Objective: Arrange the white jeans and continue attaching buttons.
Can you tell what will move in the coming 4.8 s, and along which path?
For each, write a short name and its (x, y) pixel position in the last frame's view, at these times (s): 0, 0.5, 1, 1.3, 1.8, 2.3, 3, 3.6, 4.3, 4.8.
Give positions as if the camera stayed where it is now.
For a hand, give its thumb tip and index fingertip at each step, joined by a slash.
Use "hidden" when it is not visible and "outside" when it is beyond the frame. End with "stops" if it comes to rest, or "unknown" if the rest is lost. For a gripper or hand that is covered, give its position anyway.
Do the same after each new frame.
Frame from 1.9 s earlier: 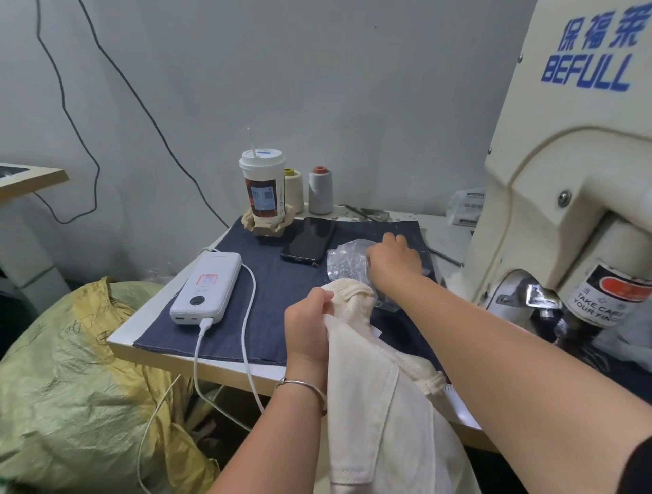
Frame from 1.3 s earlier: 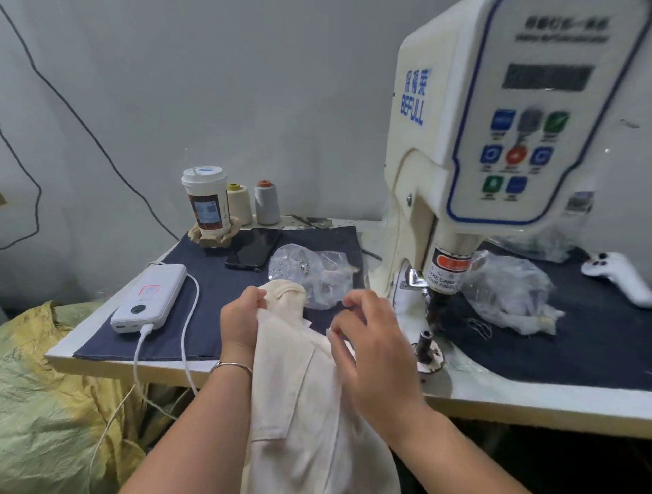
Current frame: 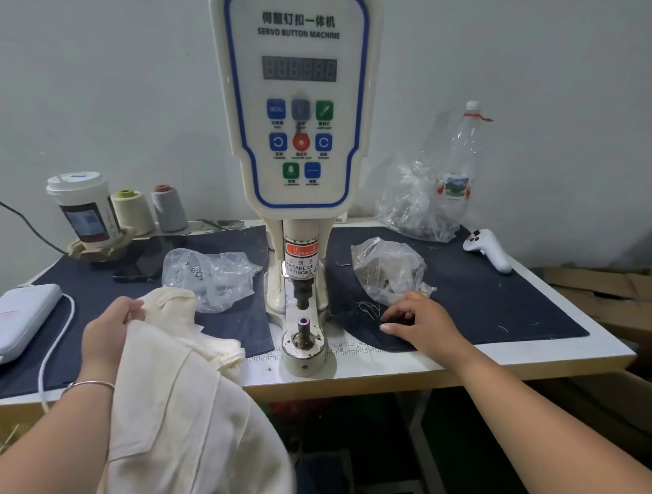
white jeans: (194, 407) (191, 406) (195, 417) (195, 418) (199, 423) outside outside outside (291, 420) (296, 414)
small metal rivet: hidden (364, 306) (301, 318) (301, 318) (303, 324) (303, 324) (303, 324) (303, 324) hidden hidden
left hand: (132, 317)/(140, 312) (135, 307)/(147, 310) (138, 301)/(150, 303) (138, 307)/(147, 313) (148, 303)/(145, 315) (195, 405)/(158, 461) outside/(235, 459) (205, 480)/outside (273, 321)/(263, 339) (264, 328)/(259, 340)
right hand: (380, 326)/(380, 322) (367, 307)/(367, 306) (303, 317)/(303, 316) (303, 319)/(301, 317) (326, 321)/(323, 328) (209, 448)/(184, 430) (316, 487)/(340, 493) outside (338, 320)/(354, 327) (337, 323)/(351, 331)

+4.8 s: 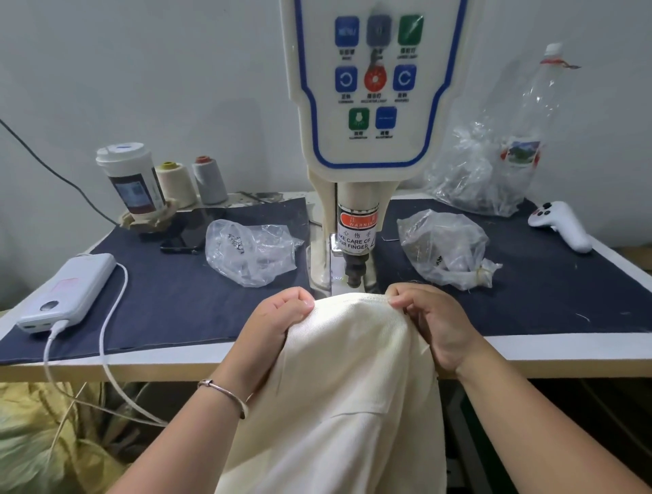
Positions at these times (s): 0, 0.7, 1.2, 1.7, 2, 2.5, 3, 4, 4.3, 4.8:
white jeans: (346, 397) (344, 400) (345, 394) (347, 394) (344, 411) outside outside outside outside (265, 421)
left hand: (312, 306)/(306, 318) (313, 307)/(308, 319) (312, 308)/(308, 322) (312, 310)/(310, 322) (314, 307)/(310, 318) (305, 457)/(332, 397) outside (310, 448)/(307, 366) (301, 415)/(267, 416) (241, 291)/(231, 303)
right hand: (390, 303)/(407, 313) (395, 306)/(406, 312) (394, 307)/(407, 315) (394, 307)/(406, 315) (398, 308)/(410, 313) (414, 386)/(424, 413) outside (297, 358)/(290, 369) (320, 358)/(323, 362) (434, 299)/(435, 302)

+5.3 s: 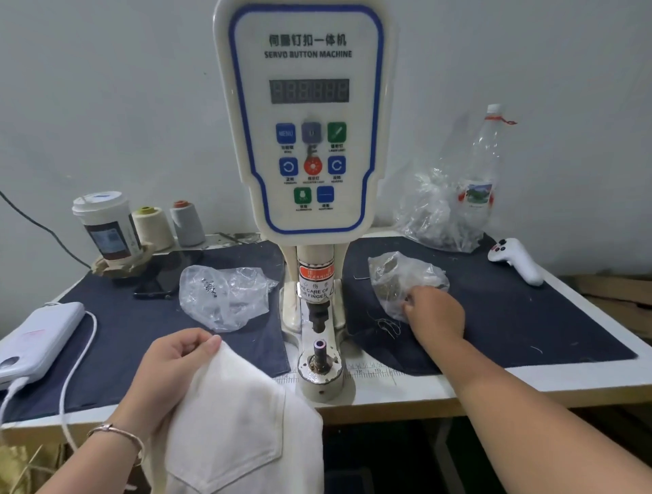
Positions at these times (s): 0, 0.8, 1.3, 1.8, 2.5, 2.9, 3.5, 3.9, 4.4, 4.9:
white jeans: (242, 428) (242, 432) (240, 429) (244, 424) (242, 431) (243, 435) stops
right hand: (410, 297)/(411, 299) (408, 295)/(409, 302) (416, 296)/(415, 300) (413, 301)/(415, 294) (405, 300)/(409, 296) (411, 296)/(415, 286) (416, 292)/(416, 297) (424, 305)/(420, 303) (420, 298)/(410, 300) (426, 295)/(427, 296)

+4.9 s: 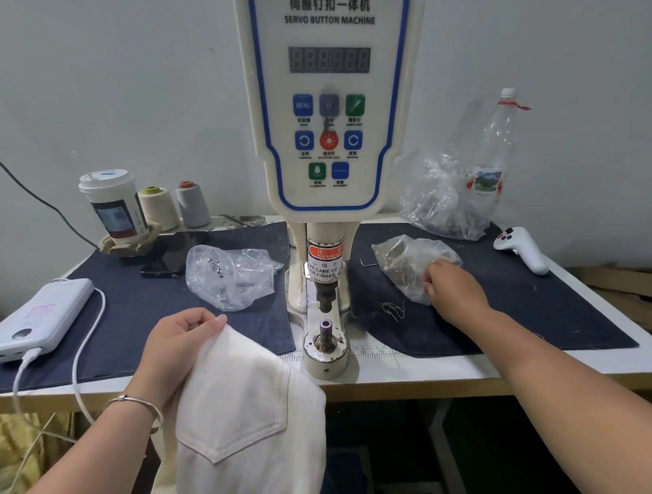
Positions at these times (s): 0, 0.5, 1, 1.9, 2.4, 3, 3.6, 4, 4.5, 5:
white jeans: (250, 413) (249, 423) (248, 421) (249, 421) (244, 421) (235, 412) (236, 407) (237, 410) (241, 422) (245, 427)
metal button cap: hidden (368, 309) (326, 312) hidden hidden hidden hidden hidden hidden hidden
right hand: (431, 281)/(431, 282) (372, 307)/(376, 302) (329, 316)/(334, 309) (343, 317)/(343, 314) (228, 291)/(215, 289) (235, 264)/(240, 253) (235, 265)/(231, 259) (230, 260)/(225, 262) (209, 282)/(213, 284) (417, 313)/(418, 319)

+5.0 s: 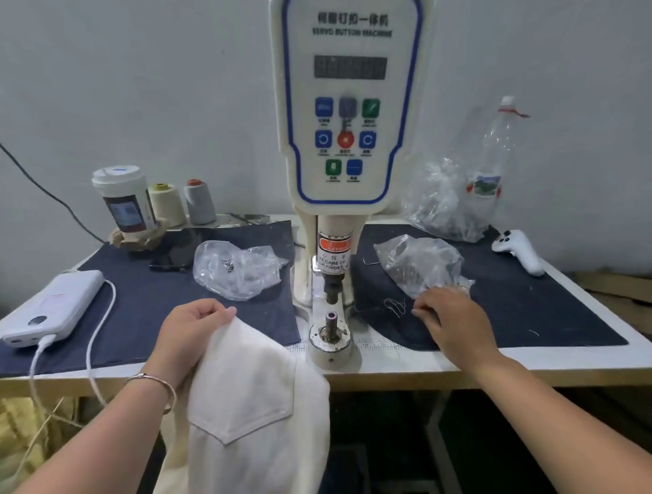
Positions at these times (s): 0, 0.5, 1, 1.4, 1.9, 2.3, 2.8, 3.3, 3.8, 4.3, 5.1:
white jeans: (253, 413) (253, 411) (253, 412) (253, 414) (253, 415) (252, 415) (252, 416) (267, 458) (317, 468) (330, 418) (326, 396)
small metal rivet: hidden (417, 327) (415, 326) (348, 306) (330, 311) (330, 310) (329, 312) (333, 316) (333, 316) (333, 316) hidden
left hand: (238, 308)/(227, 329) (238, 308)/(226, 329) (238, 307)/(227, 328) (237, 306)/(228, 326) (237, 306)/(228, 326) (236, 306)/(227, 326) (237, 306)/(228, 327) (265, 341)/(261, 363) (288, 328)/(273, 355) (300, 331)/(285, 348) (300, 319)/(292, 331)
right hand: (418, 308)/(419, 314) (426, 327)/(420, 326) (412, 326)/(414, 327) (350, 309)/(351, 309) (332, 311)/(333, 311) (330, 308)/(331, 306) (329, 311)/(327, 308) (310, 361)/(300, 337) (379, 379)/(385, 388) (370, 325)/(383, 336) (368, 321)/(373, 327)

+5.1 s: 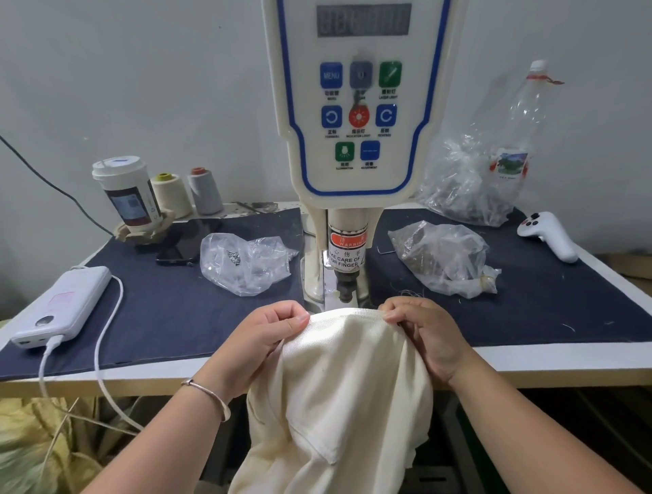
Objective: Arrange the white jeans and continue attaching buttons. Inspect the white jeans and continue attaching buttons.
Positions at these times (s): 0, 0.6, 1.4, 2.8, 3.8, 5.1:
white jeans: (341, 402) (339, 407) (337, 413) outside hidden outside
left hand: (311, 319)/(303, 332) (310, 318)/(303, 333) (312, 319)/(301, 334) outside unknown
right hand: (385, 320)/(391, 327) (384, 322)/(388, 327) (386, 322)/(393, 329) (157, 396)/(151, 351) unknown

